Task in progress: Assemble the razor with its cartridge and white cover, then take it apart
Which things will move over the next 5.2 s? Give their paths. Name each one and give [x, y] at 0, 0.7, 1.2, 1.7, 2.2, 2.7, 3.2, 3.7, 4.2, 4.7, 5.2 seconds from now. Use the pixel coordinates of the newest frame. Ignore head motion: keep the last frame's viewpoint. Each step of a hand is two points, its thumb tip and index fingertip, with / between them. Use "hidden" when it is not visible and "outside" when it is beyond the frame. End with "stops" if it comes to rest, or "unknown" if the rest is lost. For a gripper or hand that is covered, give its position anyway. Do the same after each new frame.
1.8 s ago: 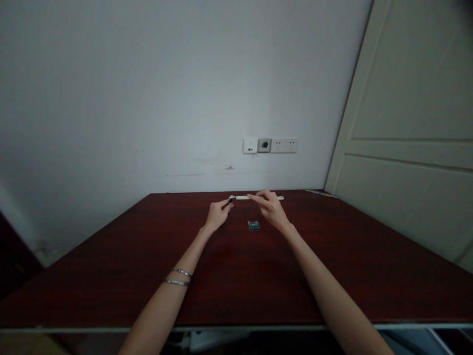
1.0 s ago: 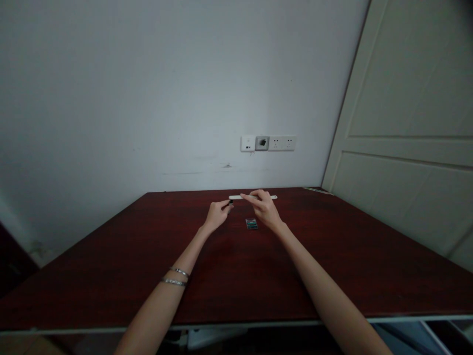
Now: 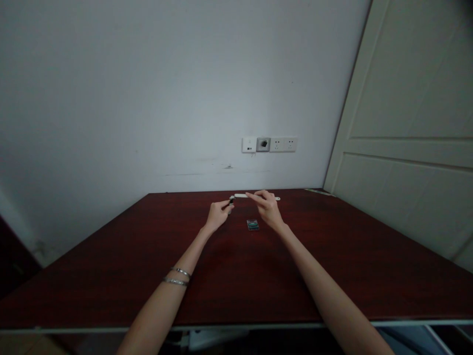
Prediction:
grey and black razor handle: [226, 206] [229, 208] [227, 208] [233, 211] [237, 216] [237, 217] [234, 213] [237, 216] stops
white toothbrush: [257, 197] [255, 197] [256, 197] [254, 195] [254, 199] [257, 200] [261, 200] [258, 199] [263, 195] [255, 213] [248, 221]
left hand: [233, 207]/[235, 206] [234, 209]/[237, 208] [233, 208]/[235, 209] [239, 210]/[237, 217] [242, 215]/[240, 221] [242, 216]/[240, 222] [240, 213]/[238, 219] [243, 215]/[240, 222] [242, 213]/[240, 218] stops
right hand: [258, 200]/[246, 194] [257, 201]/[244, 195] [259, 201]/[245, 194] [256, 200]/[241, 191] [258, 203]/[244, 195] [259, 204]/[246, 196] [262, 204]/[248, 196] [261, 204]/[246, 196] [264, 200]/[255, 190] [251, 202]/[247, 205] [244, 213]/[242, 219]

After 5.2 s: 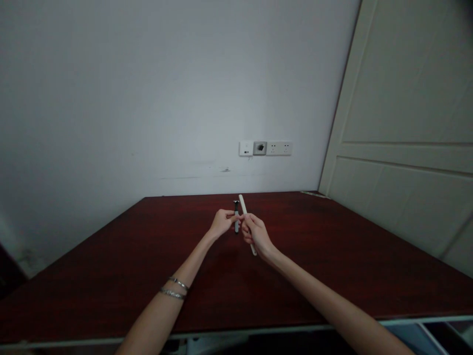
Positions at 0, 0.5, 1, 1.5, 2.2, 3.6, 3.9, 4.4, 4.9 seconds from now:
white toothbrush: [248, 224] [247, 224] [245, 235] [247, 224] [248, 226] [244, 232] [244, 234] [243, 225] [243, 225]

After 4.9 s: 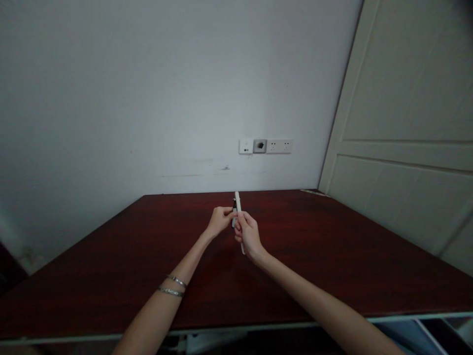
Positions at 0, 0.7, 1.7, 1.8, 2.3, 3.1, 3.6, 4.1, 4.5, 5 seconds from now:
white toothbrush: [240, 223] [242, 222] [247, 214] [246, 215] [246, 215] [248, 214] [247, 214] [249, 225] [246, 229] [252, 228]
left hand: [236, 214]/[233, 220] [235, 213]/[234, 220] [237, 213]/[238, 215] [237, 213]/[238, 215] [238, 213]/[238, 216] [232, 212]/[232, 214] [233, 212]/[233, 212] [231, 208]/[233, 203] stops
right hand: [237, 215]/[236, 221] [238, 215]/[236, 221] [243, 213]/[240, 202] [243, 213]/[240, 202] [242, 214]/[238, 204] [246, 210]/[243, 198] [244, 215]/[241, 204] [248, 224]/[244, 211] [242, 224]/[239, 212] [248, 222]/[248, 210]

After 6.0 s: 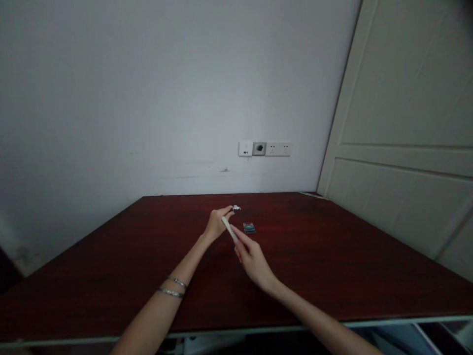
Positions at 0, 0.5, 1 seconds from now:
white toothbrush: [239, 246] [247, 218] [251, 206]
left hand: [233, 213]/[236, 208] [231, 212]/[233, 217] [233, 214]/[234, 221]
right hand: [238, 236]/[234, 222] [245, 220]/[238, 206] [247, 207]/[241, 199]

